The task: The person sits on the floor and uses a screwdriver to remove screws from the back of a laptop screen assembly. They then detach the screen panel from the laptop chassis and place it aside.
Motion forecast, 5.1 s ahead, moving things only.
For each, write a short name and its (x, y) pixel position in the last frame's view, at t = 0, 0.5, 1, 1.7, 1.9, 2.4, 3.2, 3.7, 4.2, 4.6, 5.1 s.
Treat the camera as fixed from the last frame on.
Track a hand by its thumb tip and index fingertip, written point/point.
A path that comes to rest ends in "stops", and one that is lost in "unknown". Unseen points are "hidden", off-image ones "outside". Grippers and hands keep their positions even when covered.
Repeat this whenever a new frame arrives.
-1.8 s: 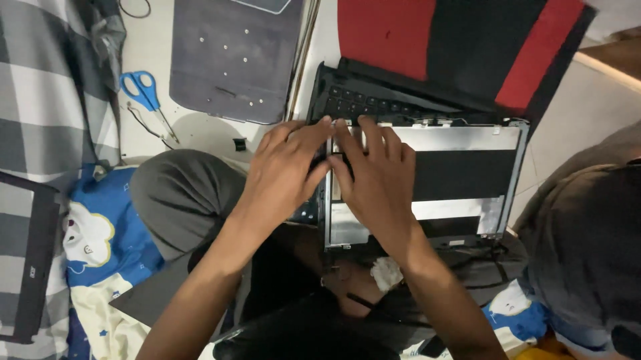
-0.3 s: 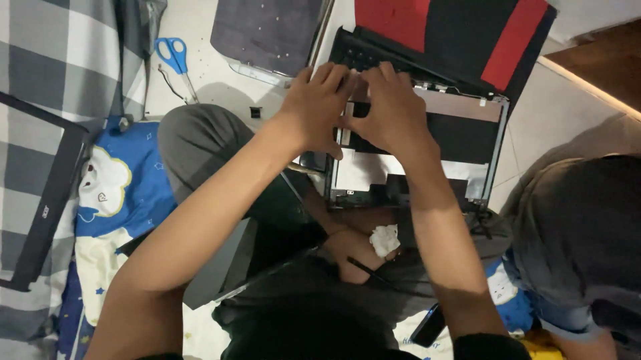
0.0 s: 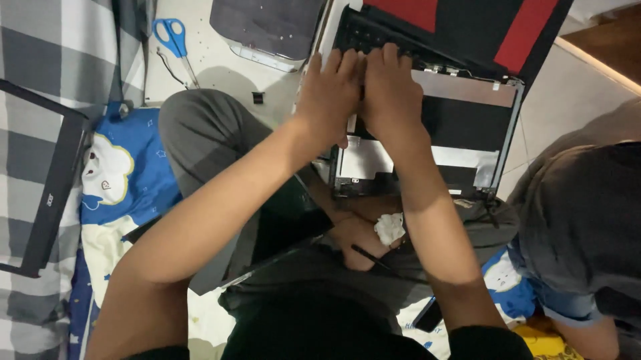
left hand: (343, 138)/(362, 53) (350, 176)/(358, 89) (343, 186)/(360, 90) (340, 185)/(366, 90) (340, 179)/(368, 91) (342, 182)/(365, 96) (339, 183)/(367, 98) (337, 182)/(371, 98) (342, 188)/(367, 100) (338, 182)/(368, 95) (368, 154)/(362, 93)
right hand: (361, 96)/(370, 63) (360, 89)/(368, 66) (363, 97)/(369, 63) (366, 184)/(361, 159) (355, 204)/(360, 177) (346, 184)/(345, 179) (355, 188)/(349, 182) (334, 207)/(349, 186) (338, 196)/(337, 191) (341, 193)/(350, 185) (350, 189)/(351, 186)

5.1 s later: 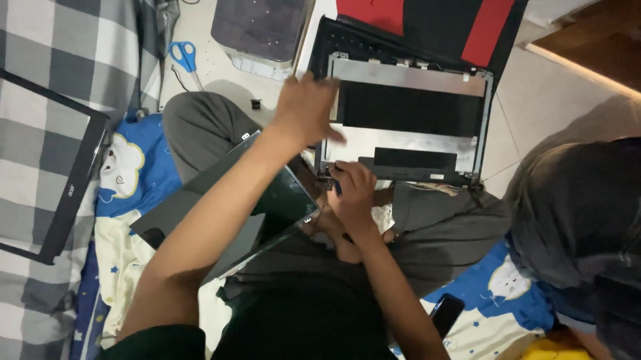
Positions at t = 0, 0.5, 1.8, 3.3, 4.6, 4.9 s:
left hand: (345, 141)/(335, 87) (355, 97)/(341, 55) (336, 85)/(343, 54) (256, 94)/(254, 93) (240, 42)/(237, 55) (271, 47)/(269, 48)
right hand: (333, 178)/(332, 173) (336, 185)/(332, 166) (339, 173)/(326, 166) (365, 260)/(368, 251) (358, 258)/(354, 258) (359, 261)/(354, 258)

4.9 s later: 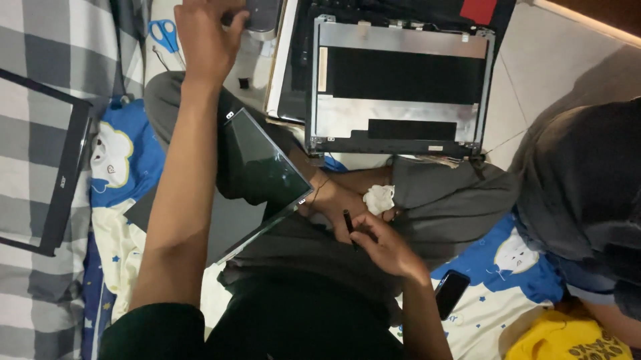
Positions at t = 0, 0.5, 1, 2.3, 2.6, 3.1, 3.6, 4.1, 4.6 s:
black precision screwdriver: (351, 228) (360, 222) (416, 210) (379, 204) (362, 195) (375, 185) (366, 168) (347, 150) (343, 142)
tiny silver screw: hidden hidden hidden (328, 184) (320, 170) (331, 159) (341, 150) (318, 139) (315, 130)
left hand: (245, 8)/(242, 9) (244, 6)/(245, 16) (329, 192)/(335, 191) (323, 183)/(330, 184) (315, 169)/(324, 170) (338, 158)/(347, 160) (336, 162)/(345, 152) (341, 169)/(323, 147) (338, 158)/(315, 140)
right hand: (353, 233)/(349, 231) (363, 226)/(359, 222) (422, 205)/(423, 205) (385, 209)/(391, 205) (365, 204)/(367, 196) (375, 191)/(378, 183) (370, 181)/(371, 171) (352, 158)/(353, 149) (346, 148)/(345, 142)

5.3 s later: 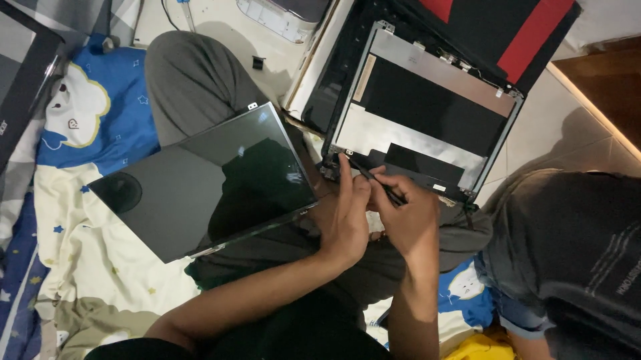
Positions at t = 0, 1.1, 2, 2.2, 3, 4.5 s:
laptop lid with silver foil lining: (426, 116) (437, 127) (447, 143) (448, 146) (450, 123) (446, 113)
black precision screwdriver: (377, 181) (341, 175) (366, 196) (372, 200) (394, 238) (395, 151)
left hand: (364, 187)/(333, 157) (335, 172)/(341, 160) (345, 174)/(332, 162) (329, 182)/(318, 179) (348, 124)/(349, 111) (375, 123)/(391, 106)
right hand: (373, 182)/(372, 175) (359, 167)/(365, 175) (345, 171)/(354, 155) (376, 169)/(380, 172) (401, 231)/(411, 233) (374, 137)/(379, 132)

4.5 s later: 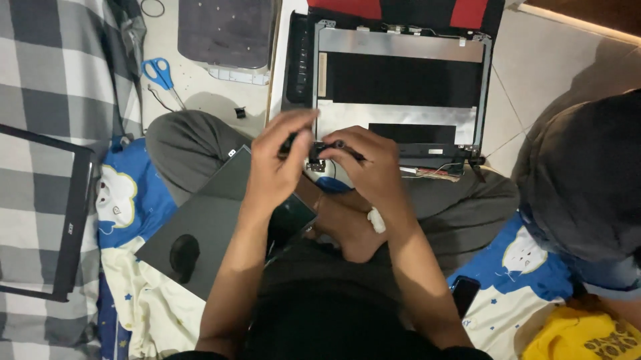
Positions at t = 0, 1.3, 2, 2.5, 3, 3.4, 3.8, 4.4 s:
black precision screwdriver: (346, 150) (356, 153) (355, 154) (356, 158) (357, 159) (358, 158) (352, 155) (358, 157)
left hand: (312, 133)/(321, 115) (346, 153)/(359, 155) (340, 152)/(353, 156) (341, 153)/(357, 158) (346, 154)/(362, 161) (347, 152)/(362, 159) (343, 152)/(357, 158) (358, 149)/(369, 148)
right hand: (323, 144)/(323, 139) (335, 149)/(336, 146) (329, 148)/(331, 146) (335, 146)/(330, 147) (339, 146)/(329, 149) (337, 145)/(331, 148) (335, 145)/(330, 148) (338, 141)/(335, 142)

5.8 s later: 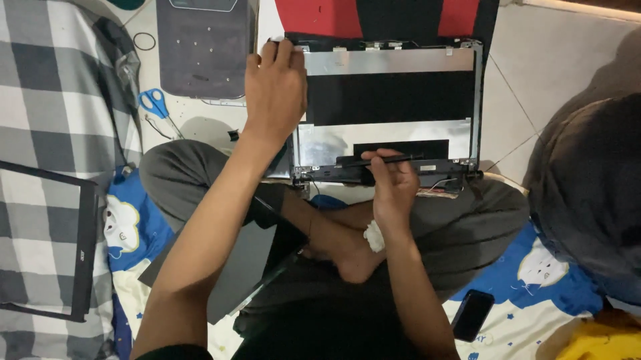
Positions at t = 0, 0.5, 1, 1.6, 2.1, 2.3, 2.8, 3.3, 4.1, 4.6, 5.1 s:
black precision screwdriver: (386, 160) (369, 272) hidden hidden hidden (469, 310) (440, 306) (428, 303) (357, 275) (353, 250) (344, 255)
tiny silver screw: hidden hidden hidden hidden hidden hidden (362, 270) (354, 262) (320, 227) (315, 235) hidden
left hand: (294, 68)/(293, 57) (248, 102)/(254, 96) (230, 82)/(228, 77) (229, 89)/(233, 91) (326, 255)/(332, 257) (343, 266)/(349, 262) (352, 267)/(361, 266) (347, 260)/(355, 259) (315, 227)/(329, 226) (308, 228)/(322, 232) (326, 240)/(339, 234)
right hand: (377, 159)/(380, 154) (361, 277)/(353, 275) (350, 312)/(348, 314) (346, 307)/(340, 300) (372, 295)/(362, 299) (467, 312)/(425, 289) (462, 312)/(424, 299) (432, 300)/(408, 294) (346, 277)/(329, 258) (371, 274)/(363, 244) (349, 267)/(336, 234)

